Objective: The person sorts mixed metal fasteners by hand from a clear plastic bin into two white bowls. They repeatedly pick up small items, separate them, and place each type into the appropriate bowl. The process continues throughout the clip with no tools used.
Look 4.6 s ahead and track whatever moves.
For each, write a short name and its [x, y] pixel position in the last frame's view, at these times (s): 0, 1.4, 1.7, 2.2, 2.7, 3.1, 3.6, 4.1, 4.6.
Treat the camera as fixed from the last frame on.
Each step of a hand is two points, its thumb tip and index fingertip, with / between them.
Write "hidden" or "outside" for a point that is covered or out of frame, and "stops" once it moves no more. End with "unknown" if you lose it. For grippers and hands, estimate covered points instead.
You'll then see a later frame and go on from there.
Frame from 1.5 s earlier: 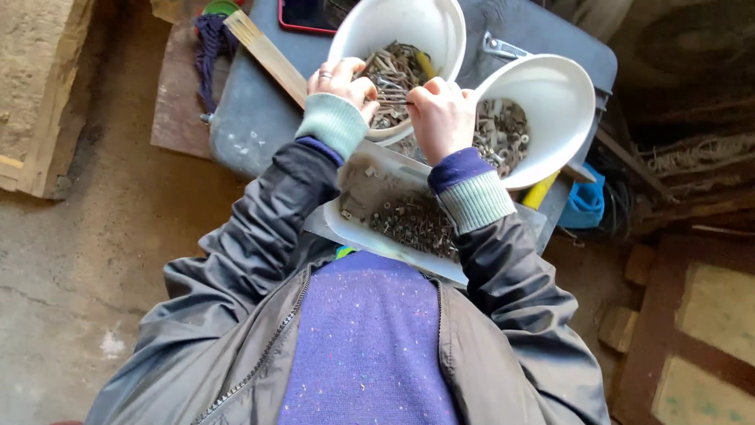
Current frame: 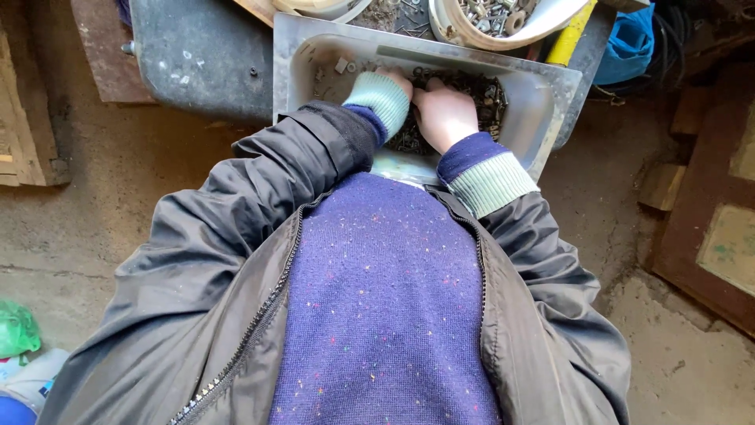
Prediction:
thin metal nail: hidden hidden [380, 86] outside hidden hidden hidden hidden hidden
left hand: [394, 108]/[396, 83] [390, 103]/[394, 98] [365, 80]/[368, 59] outside outside [382, 110]/[377, 112] [388, 121]/[391, 110] [382, 126]/[385, 117] [383, 116]/[377, 113]
right hand: [416, 108]/[419, 104] [398, 122]/[403, 116] [392, 82]/[397, 84] outside outside [427, 113]/[421, 105] [416, 127]/[416, 125] [400, 131]/[404, 127] [407, 118]/[403, 116]

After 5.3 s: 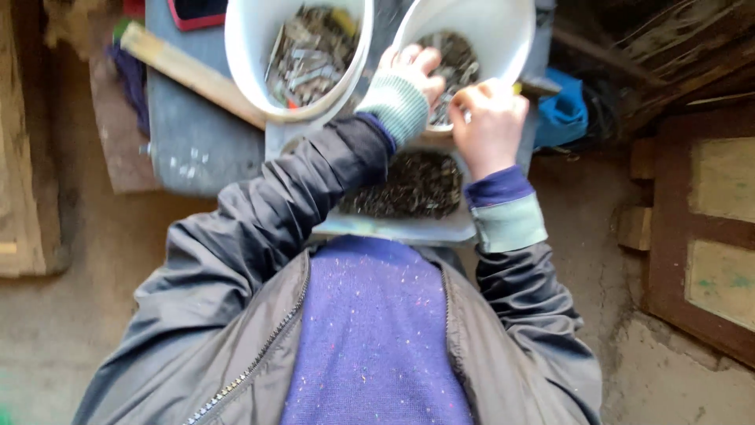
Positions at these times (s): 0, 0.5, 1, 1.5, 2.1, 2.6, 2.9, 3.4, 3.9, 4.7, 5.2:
small metal fastener: hidden hidden hidden hidden [443, 120] [444, 101] [443, 100] hidden hidden hidden hidden
thin metal nail: hidden hidden hidden hidden hidden hidden hidden hidden hidden [413, 168] [338, 90]
left hand: [432, 106]/[431, 95] [433, 102]/[431, 96] [349, 175]/[350, 162] [375, 155]/[374, 149] [431, 121]/[430, 110] [433, 103]/[434, 99] [434, 102]/[436, 101] [387, 165]/[381, 163] [402, 192]/[399, 176] [414, 173]/[406, 169] [334, 90]/[328, 91]
right hand: [452, 103]/[459, 107] [455, 105]/[461, 109] [394, 166]/[389, 162] [388, 168]/[382, 157] [444, 122]/[445, 115] [443, 106]/[446, 104] [442, 104]/[445, 102] [432, 178]/[426, 174] [423, 185]/[418, 181] [415, 168]/[425, 167] [342, 84]/[350, 90]

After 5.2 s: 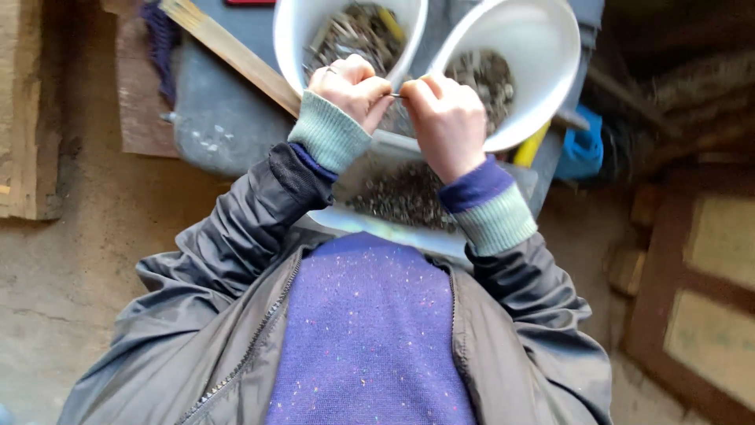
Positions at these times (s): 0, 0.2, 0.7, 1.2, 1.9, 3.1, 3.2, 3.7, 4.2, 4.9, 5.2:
thin metal nail: [396, 94] [354, 67] hidden hidden hidden hidden hidden hidden hidden hidden hidden
dark metal screw: hidden hidden hidden hidden hidden [435, 180] [441, 174] [486, 112] hidden hidden hidden
left hand: [391, 94]/[384, 93] [354, 72]/[343, 75] [353, 92]/[349, 80] [402, 196]/[408, 182] [418, 192]/[419, 180] [431, 184]/[426, 179] [433, 177]/[431, 171] [474, 111]/[467, 106] [460, 113]/[460, 111] [403, 177]/[404, 163] [408, 172]/[405, 161]
right hand: [402, 89]/[409, 96] [363, 67]/[368, 73] [373, 89]/[360, 67] [442, 204]/[438, 191] [438, 204]/[436, 202] [441, 184]/[445, 178] [447, 177]/[450, 173] [494, 120]/[501, 117] [491, 128]/[495, 121] [425, 169]/[417, 159] [427, 162]/[421, 156]

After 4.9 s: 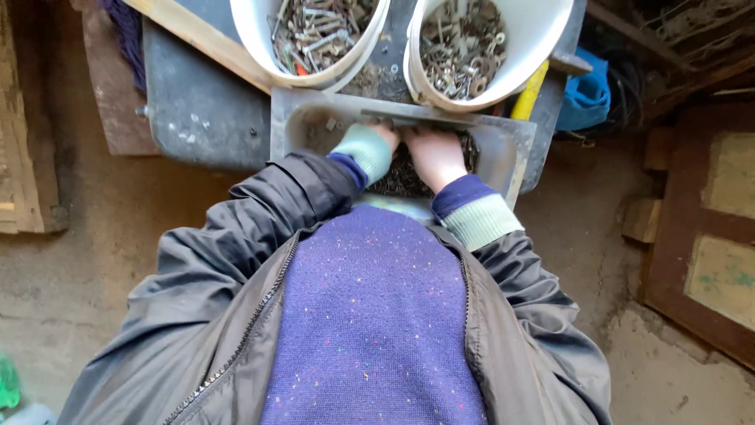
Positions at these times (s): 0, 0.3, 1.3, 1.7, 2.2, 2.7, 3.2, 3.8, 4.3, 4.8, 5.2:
small metal fastener: hidden hidden hidden hidden hidden hidden hidden [435, 124] [467, 48] hidden hidden
left hand: [394, 153]/[394, 138] [399, 147]/[395, 136] [453, 107]/[457, 78] [465, 86]/[446, 80] [391, 144]/[389, 143] [381, 143]/[390, 131] [391, 152]/[389, 145] [428, 129]/[427, 121] [451, 66]/[459, 50] [446, 67]/[448, 62] [379, 161]/[371, 157]
right hand: [415, 142]/[406, 132] [416, 134]/[409, 129] [463, 79]/[463, 70] [450, 73]/[455, 64] [442, 149]/[438, 138] [403, 146]/[399, 130] [393, 156]/[396, 143] [437, 131]/[442, 121] [460, 60]/[472, 56] [466, 81]/[476, 80] [438, 162]/[435, 151]

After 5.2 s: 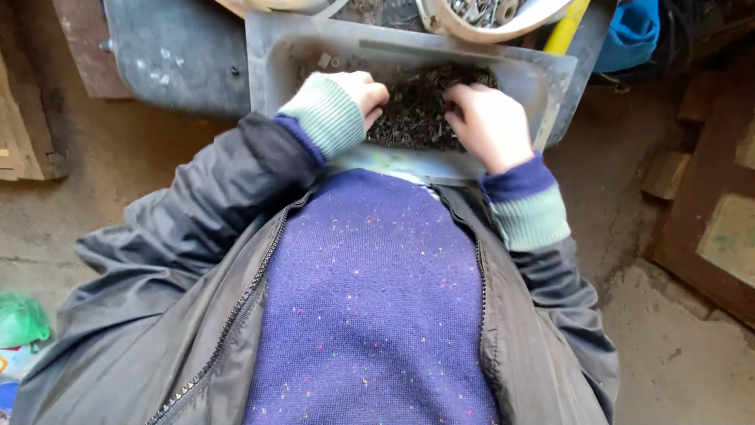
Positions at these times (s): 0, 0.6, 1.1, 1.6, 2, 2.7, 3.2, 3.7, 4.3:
small metal nut: hidden hidden hidden [436, 93] [517, 2] hidden hidden hidden hidden
left hand: [382, 109]/[373, 105] [397, 91]/[417, 60] [391, 93]/[407, 72] [427, 96]/[423, 91] outside outside outside outside [377, 111]/[375, 107]
right hand: [451, 111]/[448, 97] [454, 95]/[439, 72] [452, 96]/[432, 81] [441, 96]/[438, 91] [508, 8]/[507, 1] outside outside outside [447, 104]/[440, 92]

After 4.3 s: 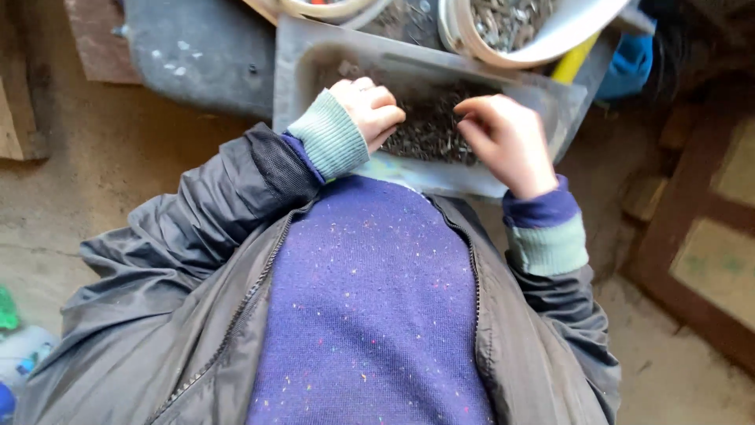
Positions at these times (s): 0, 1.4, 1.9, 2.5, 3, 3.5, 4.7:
thin metal nail: hidden hidden [422, 71] outside hidden hidden hidden
left hand: [397, 124]/[395, 121] [429, 133]/[424, 121] [421, 75]/[407, 71] outside [394, 92]/[387, 83] [408, 124]/[408, 106] [478, 89]/[471, 82]
right hand: [464, 123]/[458, 111] [452, 125]/[455, 122] [443, 72]/[446, 74] outside [427, 97]/[425, 86] [432, 113]/[424, 93] [487, 77]/[496, 75]

